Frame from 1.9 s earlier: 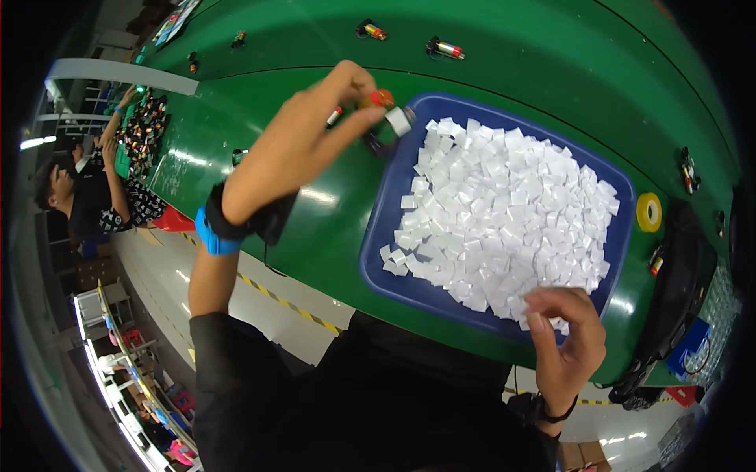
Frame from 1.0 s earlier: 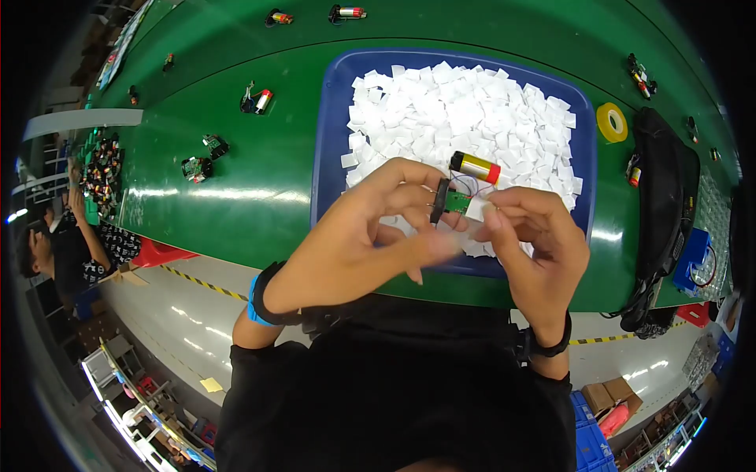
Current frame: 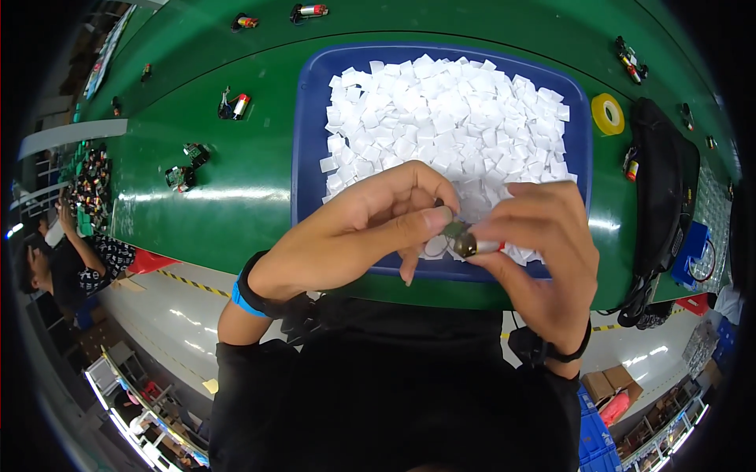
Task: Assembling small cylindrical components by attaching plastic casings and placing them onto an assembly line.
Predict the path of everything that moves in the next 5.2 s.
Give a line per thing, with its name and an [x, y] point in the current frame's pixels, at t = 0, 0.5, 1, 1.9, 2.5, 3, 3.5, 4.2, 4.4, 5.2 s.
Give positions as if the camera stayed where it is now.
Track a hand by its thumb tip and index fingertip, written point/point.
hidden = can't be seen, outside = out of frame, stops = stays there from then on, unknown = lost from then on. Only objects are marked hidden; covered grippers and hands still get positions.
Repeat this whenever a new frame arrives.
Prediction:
battery and circuit board assembly: [465, 237] [430, 271] [407, 277] [399, 288] [466, 255] [490, 266] [410, 188] [236, 39] stops
battery and circuit board assembly: [234, 106] [234, 106] [234, 106] [234, 106] [234, 106] [234, 106] [234, 106] [233, 116] [217, 129] [450, 243]
left hand: [441, 223]/[450, 212] [410, 246]/[411, 232] [400, 284]/[423, 250] [401, 314]/[407, 264] [461, 274]/[470, 220] [472, 276]/[493, 238] [420, 200]/[411, 157] [193, 132]/[189, 126] [179, 161]/[172, 153] [412, 330]/[411, 300]
right hand: [479, 249]/[493, 221] [446, 279]/[452, 269] [432, 290]/[435, 288] [431, 295]/[417, 286] [475, 285]/[504, 252] [488, 281]/[511, 249] [468, 297]/[465, 265] [409, 381]/[400, 365] [392, 390]/[379, 378] [464, 332]/[473, 333]

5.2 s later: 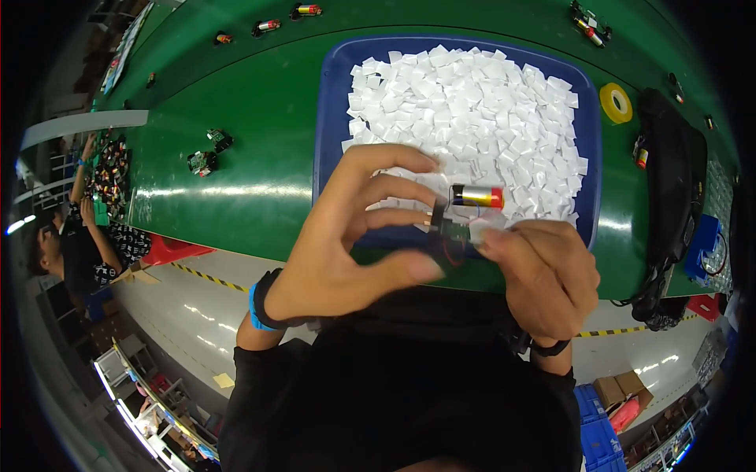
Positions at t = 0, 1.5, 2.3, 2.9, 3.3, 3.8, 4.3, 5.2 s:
battery and circuit board assembly: [465, 215] [454, 199] [467, 195] [464, 218] [452, 222] [458, 209] [475, 212] [491, 195]
left hand: [435, 220]/[434, 190] [418, 225]/[417, 203] [439, 198]/[443, 186] [450, 180]/[469, 181] [438, 229]/[460, 211] [452, 227]/[454, 185] [492, 221]/[498, 178] [504, 186]/[492, 186]
right hand: [481, 250]/[490, 231] [456, 211]/[462, 201] [516, 186]/[532, 165] [483, 233]/[496, 226] [468, 244]/[469, 224] [489, 232]/[509, 197] [509, 223]/[538, 195] [512, 219]/[533, 177]

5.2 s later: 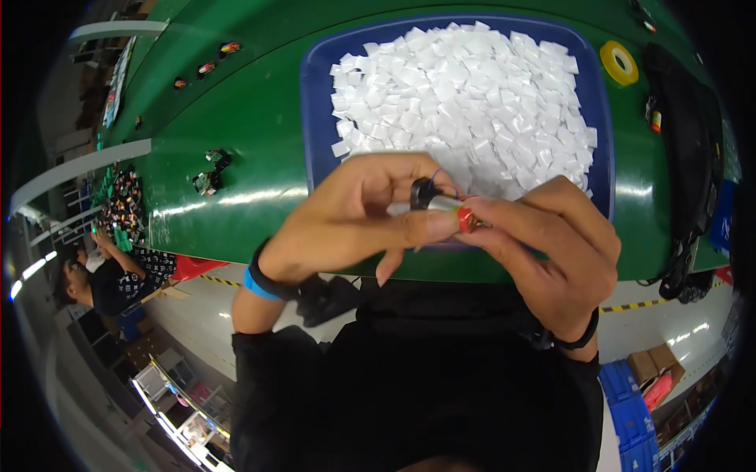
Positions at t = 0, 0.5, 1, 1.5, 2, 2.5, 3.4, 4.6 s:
battery and circuit board assembly: [449, 209] [229, 64] stops
battery and circuit board assembly: [219, 158] [208, 158] [193, 157] [222, 174] [222, 174] [213, 235] [337, 236] [408, 205]
left hand: [449, 204]/[449, 198] [172, 85]/[172, 78] [182, 172]/[175, 167] [212, 180]/[203, 167] [210, 200]/[206, 199] [219, 241]/[210, 221] [310, 244]/[322, 236] [393, 235]/[396, 208]
right hand: [474, 237]/[483, 190] [416, 285]/[412, 230] [345, 270]/[320, 239] [320, 284]/[296, 266] [314, 299]/[298, 281] [308, 302]/[294, 287] [338, 256]/[320, 229] [434, 237]/[431, 221]

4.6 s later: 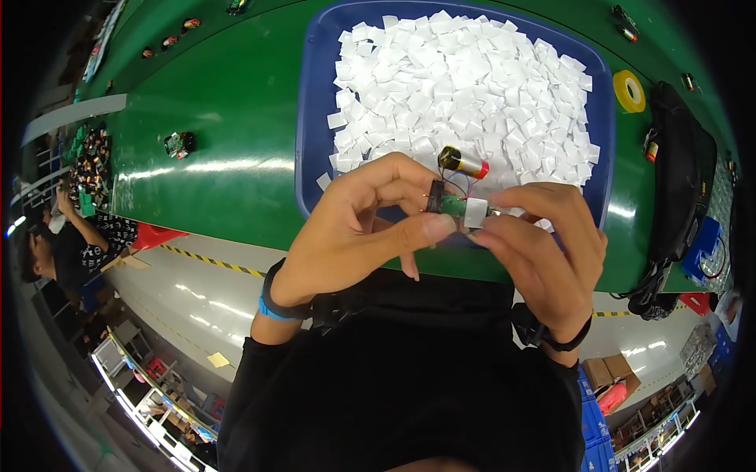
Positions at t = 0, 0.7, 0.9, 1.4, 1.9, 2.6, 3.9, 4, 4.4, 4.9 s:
battery and circuit board assembly: [459, 191] [461, 174] [471, 180] [485, 192] [507, 200] [455, 219] [484, 227] [483, 226] [498, 236] [448, 100]
left hand: [445, 227]/[447, 193] [449, 219]/[451, 179] [457, 225]/[457, 185] [468, 236]/[478, 185] [481, 187]/[489, 188] [434, 244]/[462, 207] [517, 251]/[530, 195] [522, 258]/[533, 198] [519, 261]/[544, 210] [505, 74]/[486, 34]
right hand: [485, 233]/[499, 216] [490, 210]/[507, 199] [493, 206]/[510, 197] [554, 158]/[560, 132] [515, 208]/[535, 181] [478, 255]/[480, 229] [545, 251]/[589, 200] [541, 251]/[569, 209] [540, 253]/[551, 228] [560, 242]/[581, 185]

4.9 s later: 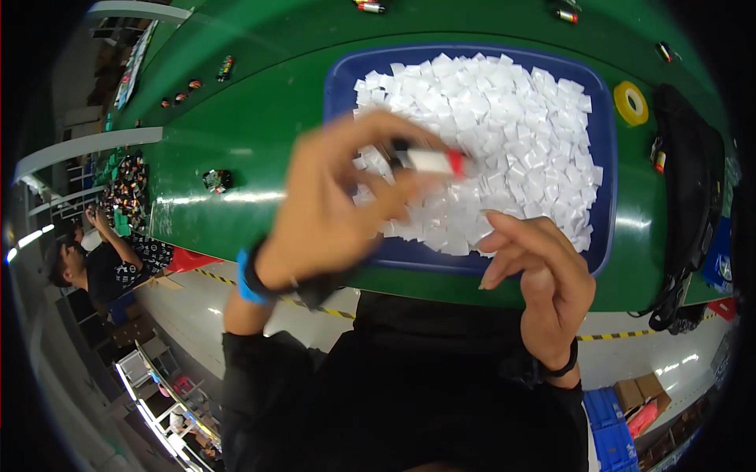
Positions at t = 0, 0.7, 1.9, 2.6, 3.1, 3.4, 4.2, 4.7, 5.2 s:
battery and circuit board assembly: [428, 159] [275, 43] stops
battery and circuit board assembly: hidden outside [465, 226] [464, 227] [470, 249] [461, 257] [456, 241] [472, 265] [488, 265]
left hand: [425, 164]/[420, 128] outside [426, 304]/[444, 298] [429, 262]/[436, 232] [438, 257]/[449, 229] [429, 260]/[445, 239] [447, 263]/[455, 221] [459, 288]/[471, 239] [466, 282]/[475, 246]
right hand: [481, 272]/[494, 230] [451, 299]/[446, 258] [488, 271]/[481, 259] [519, 212]/[523, 195] [475, 270]/[479, 244] [460, 284]/[457, 268] [477, 277]/[501, 250] [478, 283]/[487, 257] [484, 283]/[492, 257]

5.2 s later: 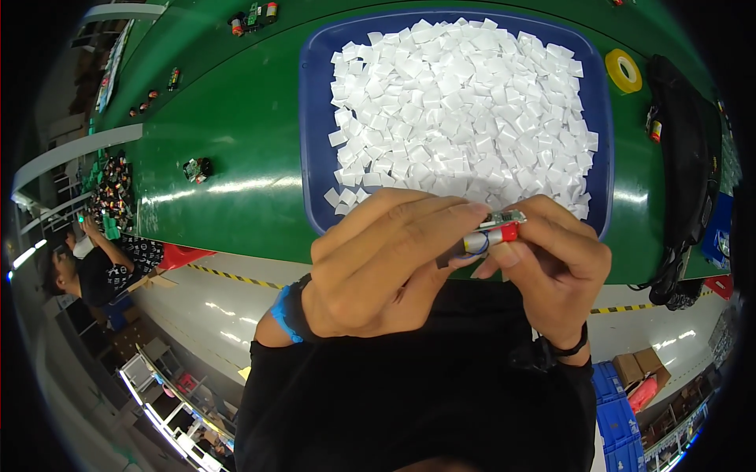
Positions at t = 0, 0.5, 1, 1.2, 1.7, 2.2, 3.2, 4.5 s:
battery and circuit board assembly: [487, 234] [460, 175] outside stops
battery and circuit board assembly: [261, 14] [261, 14] [219, 20] [214, 15] [405, 206] [450, 210] [438, 247] [455, 225]
left hand: [463, 251]/[472, 202] [461, 195]/[461, 150] [226, 5]/[200, 8] [212, 26]/[201, 23] [363, 225]/[363, 236] [424, 251]/[425, 197] [402, 212]/[435, 213] [453, 254]/[455, 193]
right hand: [485, 251]/[493, 218] [471, 217]/[490, 183] [511, 295]/[538, 242] [465, 288]/[480, 240] [431, 226]/[446, 189] [481, 245]/[490, 233] [470, 271]/[469, 263] [475, 254]/[498, 222]

